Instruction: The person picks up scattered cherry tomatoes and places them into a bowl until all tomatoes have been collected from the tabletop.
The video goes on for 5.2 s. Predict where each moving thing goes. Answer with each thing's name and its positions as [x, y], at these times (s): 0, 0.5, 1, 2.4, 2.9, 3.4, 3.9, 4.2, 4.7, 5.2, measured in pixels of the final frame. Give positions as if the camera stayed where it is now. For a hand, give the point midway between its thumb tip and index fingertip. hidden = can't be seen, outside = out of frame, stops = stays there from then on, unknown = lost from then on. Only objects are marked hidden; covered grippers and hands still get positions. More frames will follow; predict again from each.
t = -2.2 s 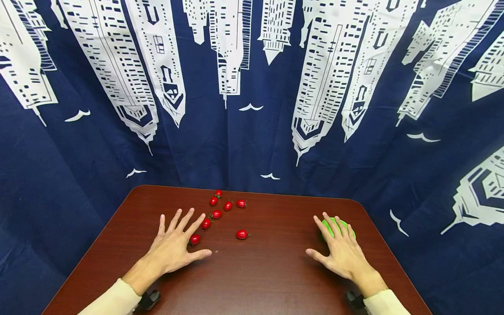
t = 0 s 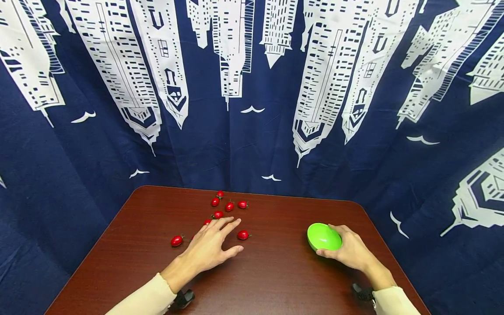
green plastic bowl: [324, 238] [315, 240] [303, 242] [282, 249] [273, 251] [263, 253] stops
left hand: [247, 233] [257, 237] [266, 241] [274, 254] [264, 256] [253, 258] [251, 255] [248, 246] [246, 236] [249, 233]
right hand: [328, 238] [318, 241] [307, 241] [288, 249] [278, 251] [267, 253] stops

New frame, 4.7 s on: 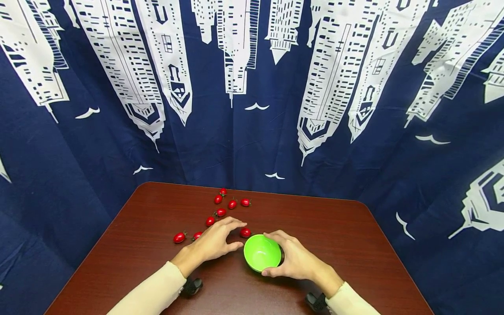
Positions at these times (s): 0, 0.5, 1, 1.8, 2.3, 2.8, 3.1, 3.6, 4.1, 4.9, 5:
red cherry tomato: [246, 233] [246, 233] [246, 233] [245, 233] [243, 230] [246, 230] [250, 234] [255, 238] [266, 258] stops
left hand: [249, 234] [252, 232] [254, 234] [252, 233] [250, 230] [252, 231] [257, 235] [263, 240] [265, 240] [256, 238] [254, 238]

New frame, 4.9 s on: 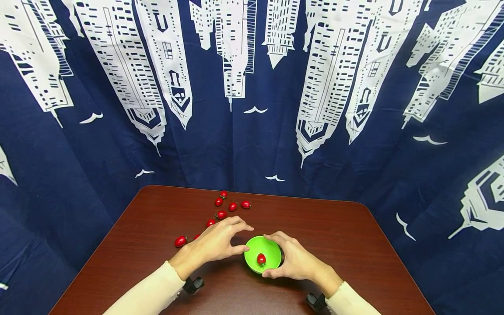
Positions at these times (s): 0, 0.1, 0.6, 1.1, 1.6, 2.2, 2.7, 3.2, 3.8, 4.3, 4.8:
red cherry tomato: [181, 242] [181, 242] [181, 242] [181, 242] [181, 242] [182, 241] [183, 238] [188, 234] [205, 231] [221, 231] [237, 233]
left hand: [256, 240] [254, 239] [235, 237] [210, 238] [198, 242] [193, 243] [193, 241] [199, 236] [215, 231] [232, 231] [246, 234]

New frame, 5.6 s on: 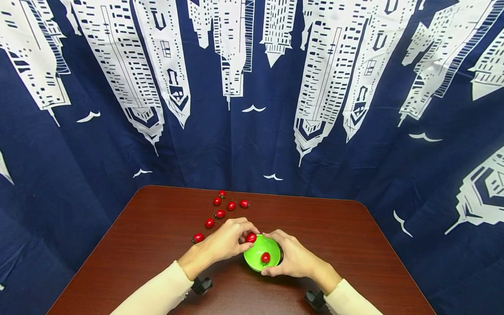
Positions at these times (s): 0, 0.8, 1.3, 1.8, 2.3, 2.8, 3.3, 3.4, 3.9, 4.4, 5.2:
red cherry tomato: [251, 238] [256, 252] stops
left hand: [260, 240] [264, 240] [257, 239] [246, 236] [230, 233] [218, 233] [212, 235] [212, 235] [210, 237] stops

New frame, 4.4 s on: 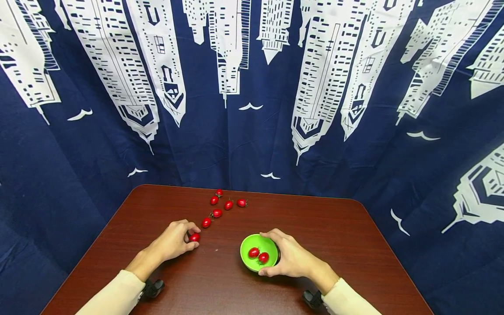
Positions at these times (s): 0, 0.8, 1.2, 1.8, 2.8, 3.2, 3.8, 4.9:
red cherry tomato: [194, 237] [195, 238] [197, 237] [202, 235] [219, 237] [228, 240] [242, 243] [253, 251]
left hand: [204, 239] [204, 240] [206, 238] [211, 236] [227, 238] [238, 241] [251, 245] [261, 251]

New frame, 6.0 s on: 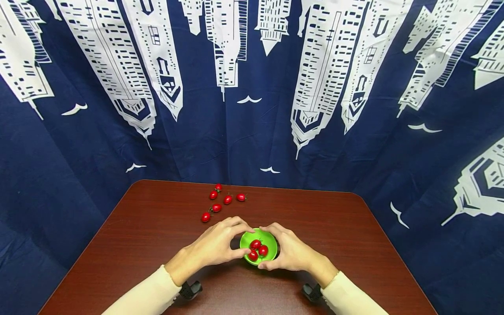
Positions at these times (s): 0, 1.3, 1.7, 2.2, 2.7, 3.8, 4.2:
left hand: [256, 242] [238, 230] [229, 226] [220, 222] [215, 218] stops

